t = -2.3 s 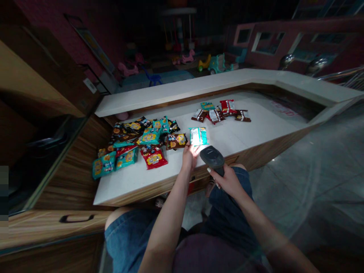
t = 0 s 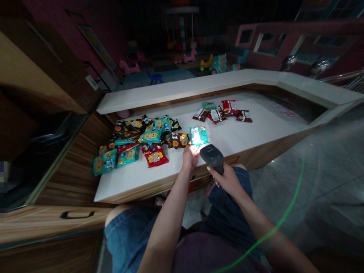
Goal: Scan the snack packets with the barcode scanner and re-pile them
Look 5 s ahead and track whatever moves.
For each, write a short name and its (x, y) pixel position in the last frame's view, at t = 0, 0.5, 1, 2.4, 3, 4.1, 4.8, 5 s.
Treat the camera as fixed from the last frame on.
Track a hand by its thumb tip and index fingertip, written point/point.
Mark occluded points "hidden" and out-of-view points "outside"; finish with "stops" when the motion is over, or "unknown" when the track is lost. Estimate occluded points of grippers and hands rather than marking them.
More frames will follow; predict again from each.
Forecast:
black barcode scanner: (212, 156) (214, 157) (215, 158) (222, 152) (223, 153) (205, 161) (209, 160) (213, 158)
teal snack packet: (198, 136) (195, 135) (177, 142) (169, 134) (169, 134) (169, 134) hidden hidden
brown snack packet: (201, 114) (201, 114) (201, 114) (200, 113) (202, 130) (190, 141) (173, 137) (171, 136)
left hand: (196, 143)/(194, 137) (194, 144)/(190, 136) (177, 157)/(177, 145) (199, 114)/(193, 111) (202, 135)/(200, 132) (188, 150)/(186, 142) (172, 154)/(171, 140) (182, 145)/(183, 135)
right hand: (208, 168)/(212, 170) (209, 168)/(213, 170) (210, 169)/(214, 172) (218, 160)/(222, 164) (219, 163)/(223, 167) (201, 172)/(205, 172) (205, 171)/(208, 172) (209, 169)/(212, 170)

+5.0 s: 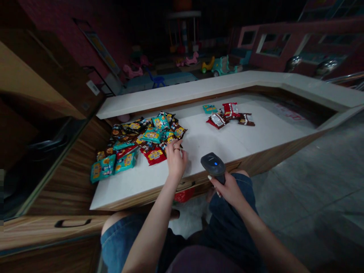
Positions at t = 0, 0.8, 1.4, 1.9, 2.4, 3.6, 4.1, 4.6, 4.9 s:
black barcode scanner: (213, 165) (232, 157) (216, 163) (218, 164) (219, 163) (228, 160) (233, 160) (220, 156) (213, 153)
brown snack packet: (218, 120) (216, 126) (204, 131) (192, 136) (163, 130) stops
red snack packet: (212, 122) (212, 122) (212, 122) (212, 122) (212, 122) (219, 123) (219, 126) (201, 140) (200, 140)
left hand: (181, 151)/(182, 141) (215, 130)/(209, 131) unknown
right hand: (209, 178)/(212, 178) (227, 166)/(231, 172) (212, 174)/(215, 175) (213, 175)/(217, 177) (214, 174)/(220, 177) (223, 169)/(229, 176) (227, 168)/(232, 173) (215, 167)/(219, 168) (210, 165)/(212, 164)

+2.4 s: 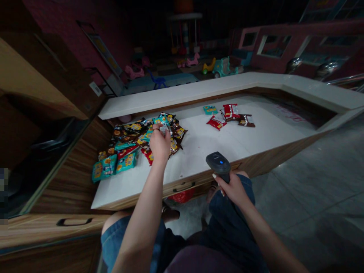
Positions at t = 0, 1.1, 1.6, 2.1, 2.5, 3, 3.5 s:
black barcode scanner: (218, 164) (228, 161) (233, 161) (219, 157) (213, 154) (214, 155) (220, 159)
red snack packet: (217, 122) (219, 124) (219, 126) (201, 141) (200, 141) (200, 141) (160, 120)
left hand: (168, 132)/(165, 128) (216, 124)/(208, 121) (221, 130)/(213, 123) (198, 141)/(195, 139) (198, 143)/(194, 140) (198, 144)/(195, 141) (158, 124)/(158, 117)
right hand: (213, 175)/(219, 178) (223, 169)/(229, 177) (227, 169)/(232, 174) (215, 168)/(218, 169) (210, 165)/(212, 164) (210, 167)/(213, 166) (216, 170)/(220, 173)

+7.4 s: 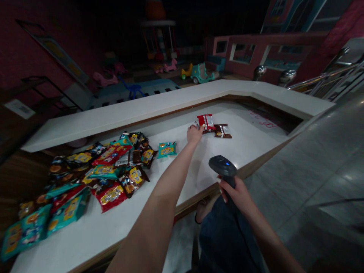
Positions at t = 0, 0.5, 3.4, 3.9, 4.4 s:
red snack packet: (205, 122) (201, 132) (164, 149) stops
brown snack packet: hidden hidden (198, 133) (186, 152) (169, 148)
left hand: (202, 125)/(197, 128) (197, 137)/(192, 137) (200, 139)/(194, 141) (186, 164)/(179, 167) (169, 158)/(162, 164)

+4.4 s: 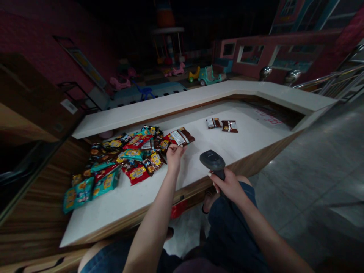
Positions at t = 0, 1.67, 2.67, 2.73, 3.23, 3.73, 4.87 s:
black barcode scanner: (213, 162) hidden (213, 161) (214, 161) (216, 160) (233, 155) hidden
brown snack packet: (181, 137) (174, 134) stops
brown snack packet: (213, 123) (204, 134) (201, 141) (200, 141) (166, 136) stops
brown snack packet: (230, 126) (230, 126) (230, 126) (230, 126) (230, 126) (230, 126) (204, 144)
left hand: (182, 144)/(176, 149) (206, 138)/(199, 138) (204, 150)/(196, 143) (203, 149)/(195, 143) (172, 135)/(160, 135) (214, 135)/(211, 132) (201, 151)/(195, 145)

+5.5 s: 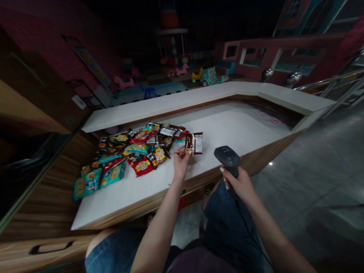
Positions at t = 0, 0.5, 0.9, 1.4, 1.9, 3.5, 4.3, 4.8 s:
black barcode scanner: hidden (211, 169) (173, 194) (148, 204) (155, 195) (154, 194) (156, 196) (168, 192)
brown snack packet: (169, 131) (169, 131) (169, 131) (169, 131) (169, 131) (169, 131) (179, 149) (177, 158)
brown snack packet: (194, 143) (178, 159) (177, 161) (180, 158) (188, 150) hidden (212, 142) (212, 142)
left hand: (190, 150)/(183, 147) (173, 160)/(167, 160) (181, 204)/(182, 194) (160, 208)/(160, 214) (163, 204)/(163, 206) (165, 201)/(165, 209) (166, 204)/(166, 213) (176, 200)/(175, 210)

